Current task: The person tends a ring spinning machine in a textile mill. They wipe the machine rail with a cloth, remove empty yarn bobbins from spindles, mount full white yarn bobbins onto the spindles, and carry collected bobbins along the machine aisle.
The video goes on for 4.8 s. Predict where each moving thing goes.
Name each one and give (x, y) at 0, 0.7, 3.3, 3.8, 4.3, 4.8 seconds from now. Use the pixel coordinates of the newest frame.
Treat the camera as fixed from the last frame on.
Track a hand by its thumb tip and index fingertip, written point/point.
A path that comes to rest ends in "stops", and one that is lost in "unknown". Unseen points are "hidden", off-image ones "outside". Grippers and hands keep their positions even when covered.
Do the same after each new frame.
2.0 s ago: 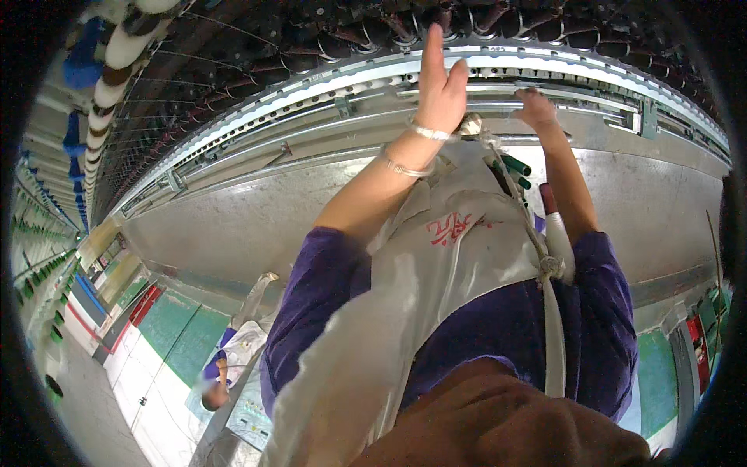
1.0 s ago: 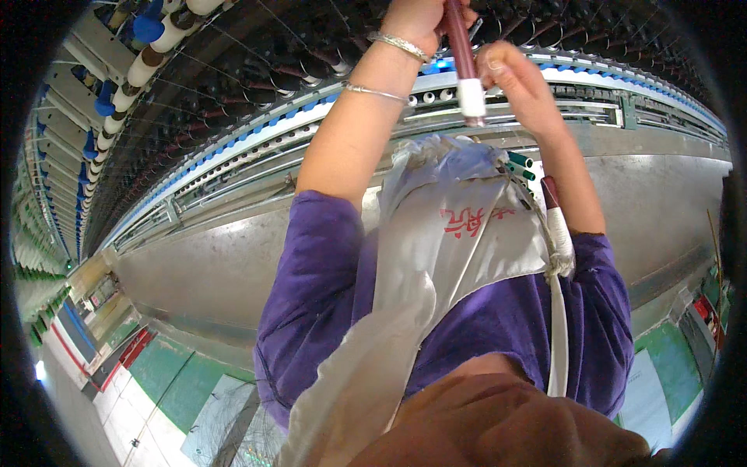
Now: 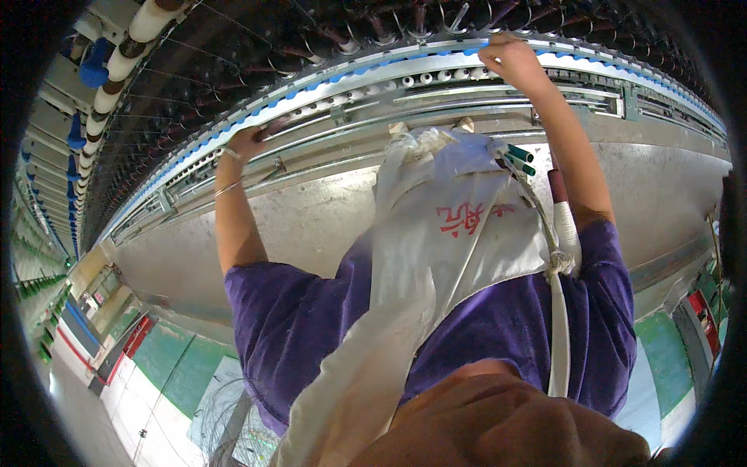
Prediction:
maroon bobbin with a thin white yarn band: (266, 131) (273, 115) hidden hidden hidden hidden
maroon bobbin with a thin white yarn band: hidden hidden hidden hidden (430, 50) (400, 71)
left hand: (270, 145)/(264, 133) (303, 104)/(297, 105) outside (449, 28)/(420, 4) outside outside

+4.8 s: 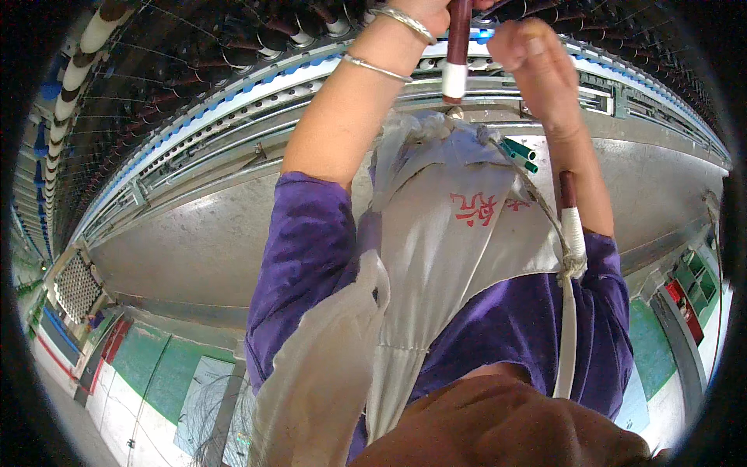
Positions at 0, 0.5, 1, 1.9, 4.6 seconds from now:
maroon bobbin with a thin white yarn band: (458, 44) (466, 34) (472, 74) (227, 120) hidden
left hand: outside outside (495, 62)/(510, 63) (235, 104)/(235, 118) outside
right hand: (537, 38)/(523, 53) (489, 70)/(486, 70) (532, 6)/(530, 15) (469, 29)/(469, 24) unknown

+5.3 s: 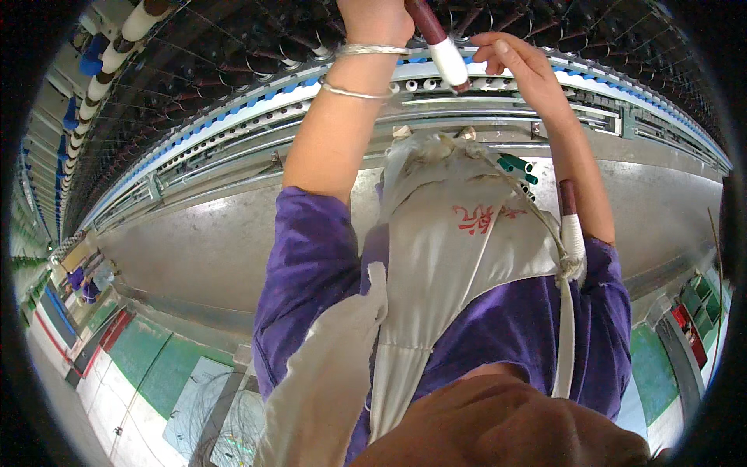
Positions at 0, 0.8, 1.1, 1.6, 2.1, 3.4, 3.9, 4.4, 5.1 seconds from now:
maroon bobbin with a white yarn band: (434, 37) (431, 119) (252, 134) (237, 121) (425, 21) hidden hidden hidden hidden
left hand: outside (440, 128)/(456, 129) (270, 137)/(258, 140) (249, 106)/(243, 113) (456, 18)/(439, 10) (424, 103)/(430, 87) outside outside (322, 237)/(324, 222)
right hand: (494, 48)/(472, 44) (489, 13)/(481, 20) (458, 61)/(454, 43) (445, 52)/(447, 53) outside outside outside unknown

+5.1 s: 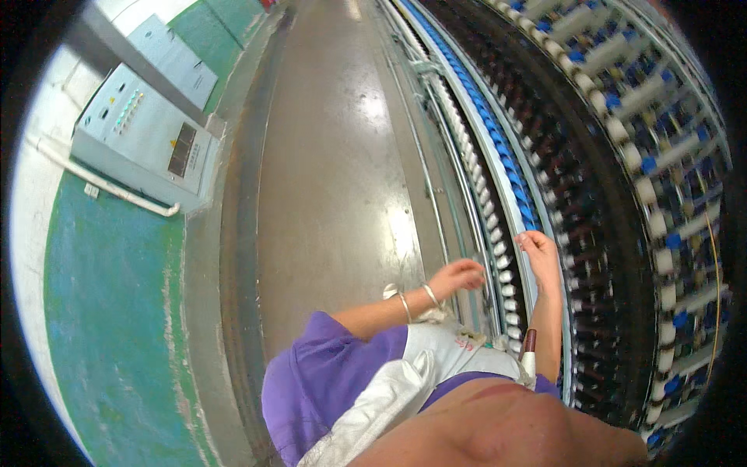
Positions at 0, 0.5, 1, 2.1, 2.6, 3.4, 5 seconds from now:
maroon bobbin full of white yarn: (528, 357) (392, 172) (316, 44) hidden hidden hidden hidden
left hand: (477, 272)/(482, 272) (360, 143)/(390, 142) (311, 54)/(316, 56) (301, 44)/(299, 49) outside outside/(315, 1) outside
right hand: (521, 236)/(516, 240) (358, 134)/(363, 138) (329, 45)/(328, 44) (348, 12)/(350, 14) outside outside outside

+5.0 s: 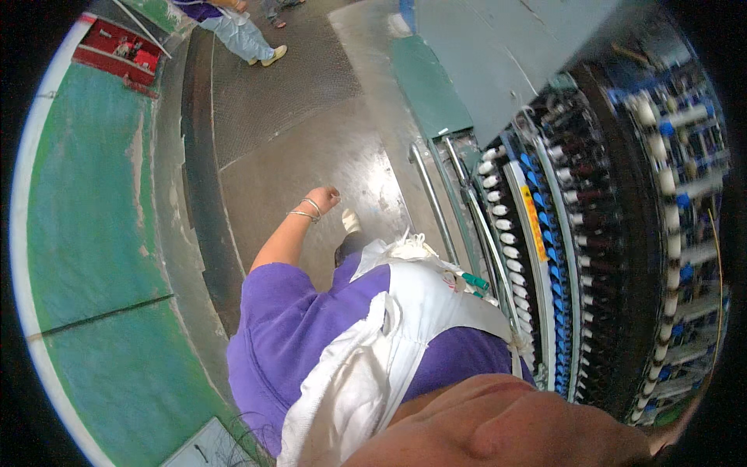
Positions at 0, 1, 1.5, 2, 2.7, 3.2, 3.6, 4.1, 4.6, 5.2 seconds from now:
left hand: (337, 200)/(335, 195) (244, 112)/(244, 119) (279, 32)/(277, 37) outside outside outside outside unknown

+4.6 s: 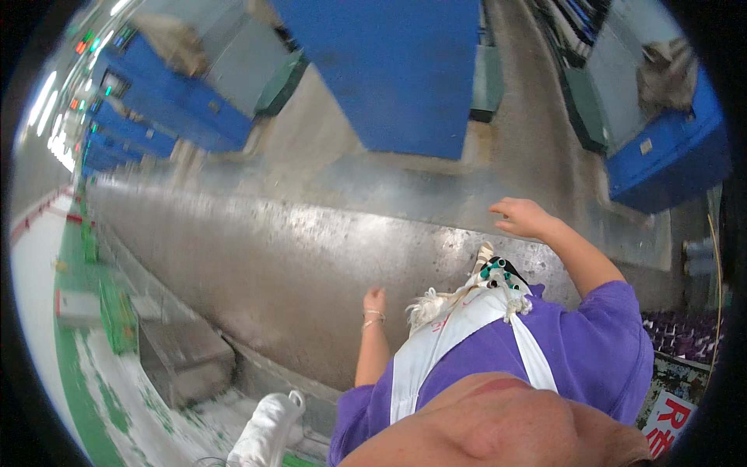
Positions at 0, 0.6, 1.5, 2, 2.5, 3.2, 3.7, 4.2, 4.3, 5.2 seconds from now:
left hand: (383, 289)/(378, 287) (448, 187)/(445, 193) (506, 40)/(500, 46) outside outside outside outside outside outside outside
right hand: (500, 226)/(494, 212) (598, 10)/outside outside outside outside outside outside outside outside outside

